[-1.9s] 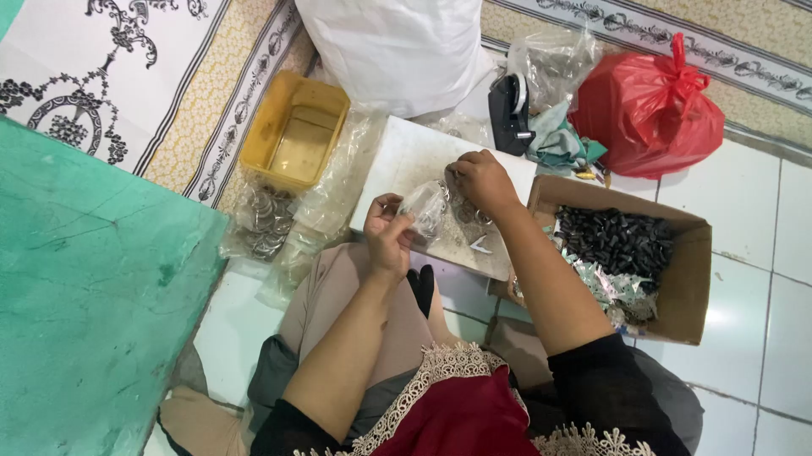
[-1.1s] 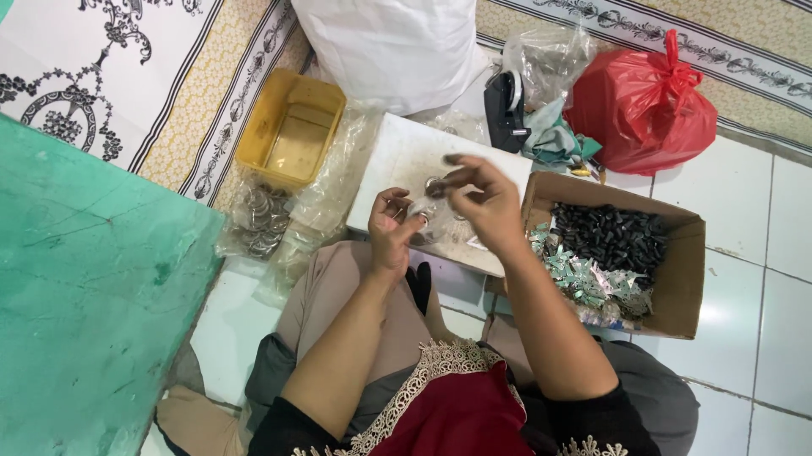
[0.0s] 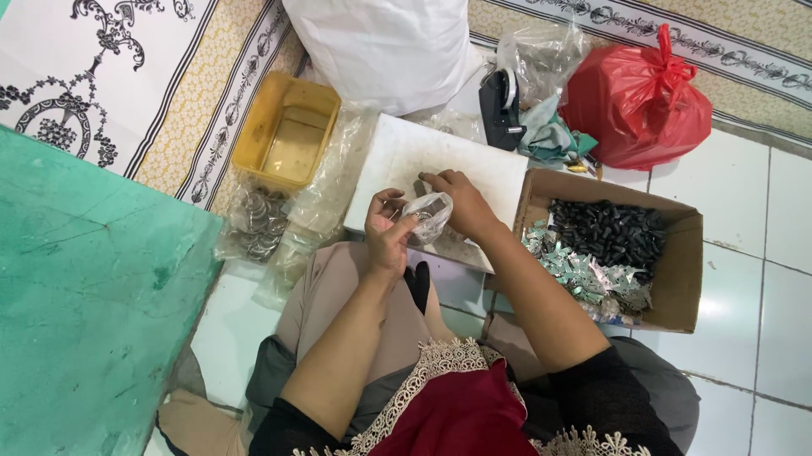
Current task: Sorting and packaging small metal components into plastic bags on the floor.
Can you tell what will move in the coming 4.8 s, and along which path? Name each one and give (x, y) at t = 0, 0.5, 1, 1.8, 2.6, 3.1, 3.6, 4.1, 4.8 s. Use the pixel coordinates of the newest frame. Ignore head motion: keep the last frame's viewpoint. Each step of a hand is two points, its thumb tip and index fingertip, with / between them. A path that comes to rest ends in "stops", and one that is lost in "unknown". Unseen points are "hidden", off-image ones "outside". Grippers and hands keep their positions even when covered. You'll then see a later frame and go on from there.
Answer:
small clear plastic bag: (428, 217) (429, 216) (429, 222) (434, 217) (430, 221) (430, 223) (460, 233) (488, 243) (478, 230)
silver metal rings: (422, 187) (427, 193) (434, 202) hidden hidden hidden hidden hidden hidden
left hand: (417, 216)/(397, 194) (417, 216)/(398, 195) (416, 216)/(398, 194) (421, 218)/(402, 195) (421, 214)/(405, 195) (420, 219)/(406, 202) (435, 214)/(439, 208) (468, 222)/(476, 206) (477, 275)/(470, 229)
right hand: (429, 205)/(425, 179) (434, 200)/(433, 172) (416, 219)/(420, 178) (459, 215)/(459, 197) (440, 214)/(454, 197) (438, 233)/(443, 220) (483, 226)/(491, 226) (499, 239)/(525, 187) (502, 204)/(501, 194)

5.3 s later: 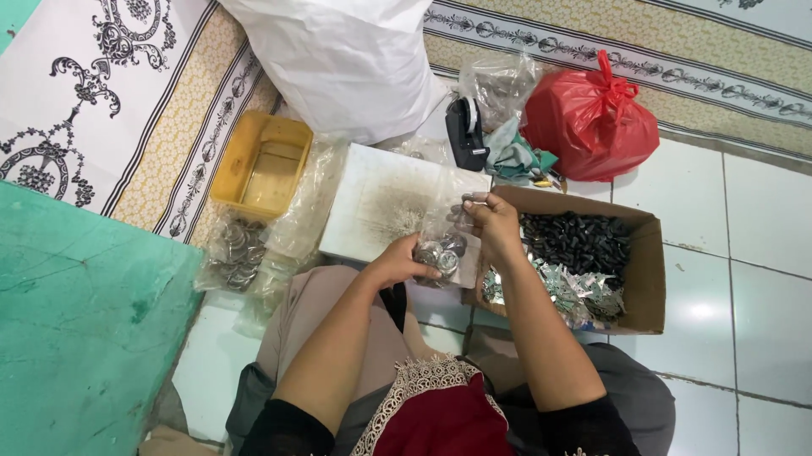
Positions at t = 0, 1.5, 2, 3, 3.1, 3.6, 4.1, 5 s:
left hand: (441, 279)/(437, 244) (416, 195)/(427, 191) (431, 211)/(430, 195) (437, 225)/(434, 202) stops
right hand: (463, 203)/(465, 196) (460, 193)/(452, 192) (449, 216)/(452, 206) (497, 138)/(499, 135) (492, 138)/(494, 138) (484, 140)/(498, 142) (484, 169)/(501, 168) (443, 227)/(447, 226)

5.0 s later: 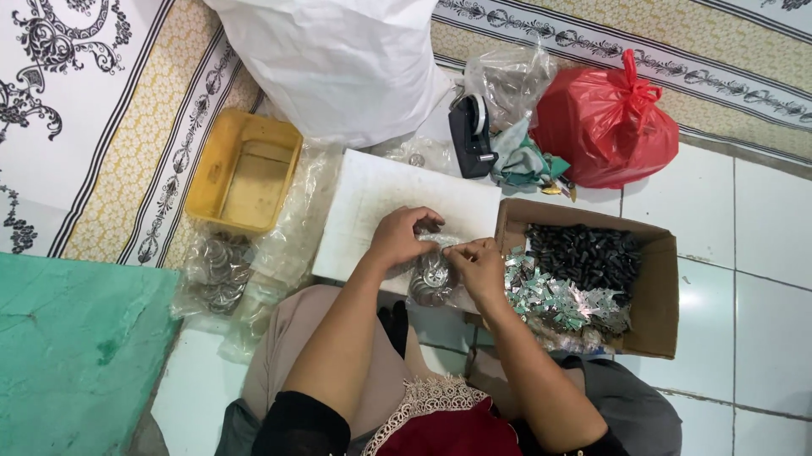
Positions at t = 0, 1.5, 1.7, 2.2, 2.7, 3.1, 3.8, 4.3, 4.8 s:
small clear plastic bag: (433, 271) (440, 273) (456, 258) (444, 238) (447, 244) (337, 256) (221, 267) stops
left hand: (438, 249)/(440, 223) (449, 248)/(447, 234) (460, 241)/(460, 233) (431, 227)/(411, 229) (430, 237)/(420, 224) (302, 258)/(284, 242) (253, 294)/(221, 284) (469, 305)/(474, 291) (515, 302)/(515, 293)
right hand: (446, 253)/(450, 250) (438, 293)/(467, 258) (440, 275)/(462, 254) (472, 241)/(486, 234) (445, 260)/(465, 252) (345, 269)/(358, 242) (308, 295)/(308, 279) (543, 305)/(548, 288) (535, 287)/(529, 276)

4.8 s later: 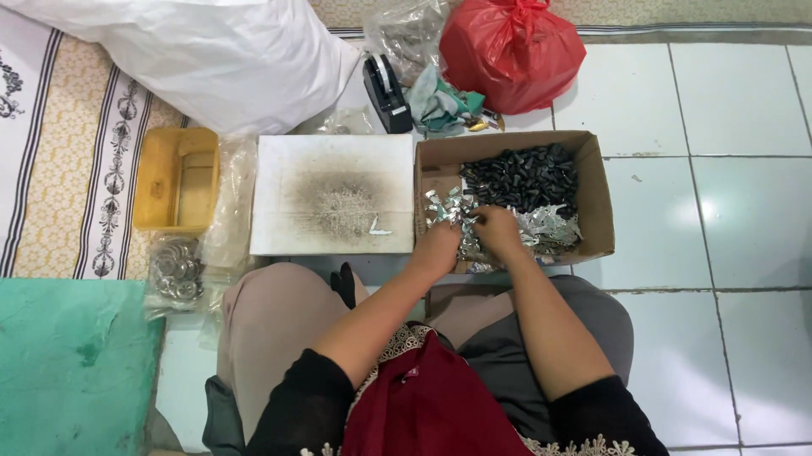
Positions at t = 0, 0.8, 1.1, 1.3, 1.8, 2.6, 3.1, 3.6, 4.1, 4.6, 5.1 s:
bunch of silver-green metal pieces: hidden hidden hidden (453, 231) (451, 224) (451, 222) (387, 219) (347, 204) stops
left hand: (454, 242)/(454, 234) (447, 238)/(447, 240) (450, 234)/(450, 234) (447, 235)/(453, 227) (448, 230)/(448, 220) (444, 228)/(440, 216) (375, 221)/(372, 211) (325, 207)/(319, 191) (453, 257)/(463, 241) (443, 242)/(442, 235) (441, 246)/(441, 244)
right hand: (477, 224)/(470, 215) (456, 245)/(456, 238) (453, 242)/(453, 234) (453, 236)/(450, 229) (455, 227)/(458, 216) (455, 223)/(460, 210) (394, 215)/(400, 201) (388, 203)/(386, 185) (472, 230)/(465, 218) (459, 250)/(451, 223) (460, 241)/(456, 234)

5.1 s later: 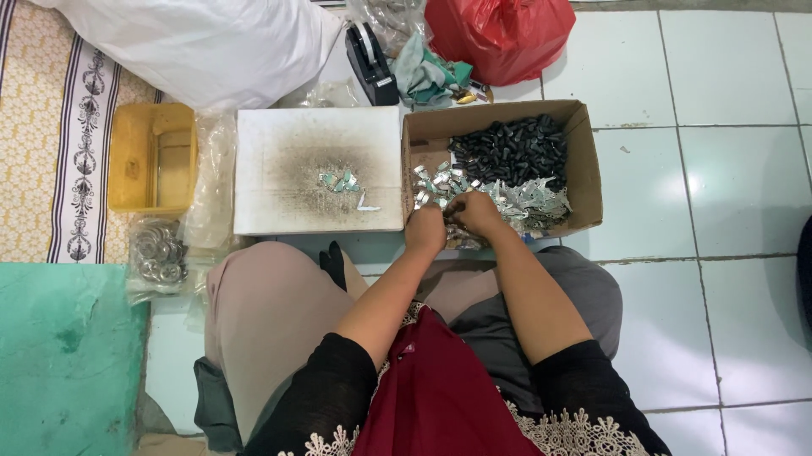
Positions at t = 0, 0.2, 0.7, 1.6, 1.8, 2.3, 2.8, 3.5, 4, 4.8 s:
bunch of silver-green metal pieces: hidden (448, 209) (448, 204) (450, 200) (449, 199) (422, 181) (337, 179) stops
left hand: (434, 221)/(435, 220) (439, 216)/(438, 213) (443, 209)/(444, 205) (447, 201)/(444, 201) (448, 200)/(444, 200) (422, 190)/(417, 186) (327, 182)/(323, 172) (447, 221)/(451, 216) (436, 222)/(434, 224) (439, 202)/(440, 194)
right hand: (453, 217)/(449, 210) (452, 213)/(450, 203) (452, 204)/(452, 194) (454, 201)/(458, 186) (454, 196)/(460, 182) (428, 184)/(435, 170) (349, 184)/(344, 166) (452, 207)/(445, 197) (446, 225)/(444, 213) (452, 202)/(454, 191)

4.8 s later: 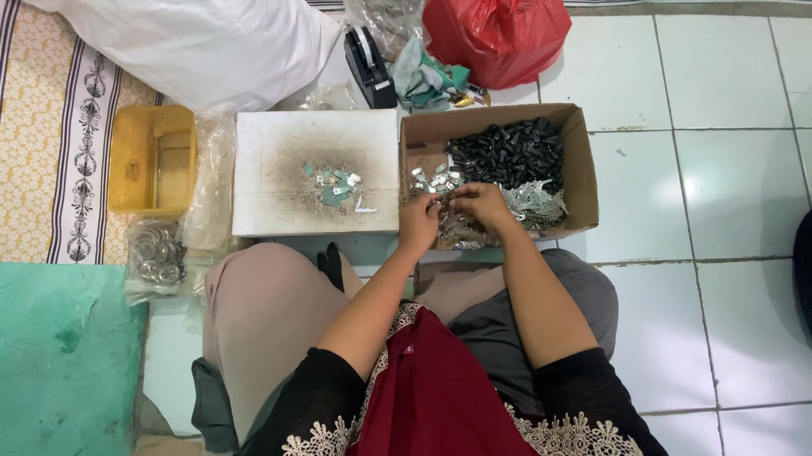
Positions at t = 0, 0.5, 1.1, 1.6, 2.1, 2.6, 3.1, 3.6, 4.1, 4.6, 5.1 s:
bunch of silver-green metal pieces: (443, 201) (445, 198) (441, 192) (414, 182) (338, 183) (335, 191) stops
left hand: (437, 204)/(438, 196) (431, 206)/(436, 187) (437, 205)/(431, 182) (411, 191)/(402, 173) (314, 174)/(313, 169) (420, 209)/(424, 198) (434, 225)/(425, 207) (435, 227)/(436, 230) (436, 215)/(437, 210) (439, 206)/(436, 193) (439, 204)/(438, 193)
right hand: (450, 204)/(452, 194) (455, 194)/(460, 185) (449, 193)/(454, 182) (423, 182)/(430, 171) (348, 183)/(347, 167) (452, 199)/(453, 187) (441, 226)/(436, 201) (439, 228)/(438, 215) (443, 217)/(445, 207) (449, 197)/(455, 188) (448, 201)/(453, 185)

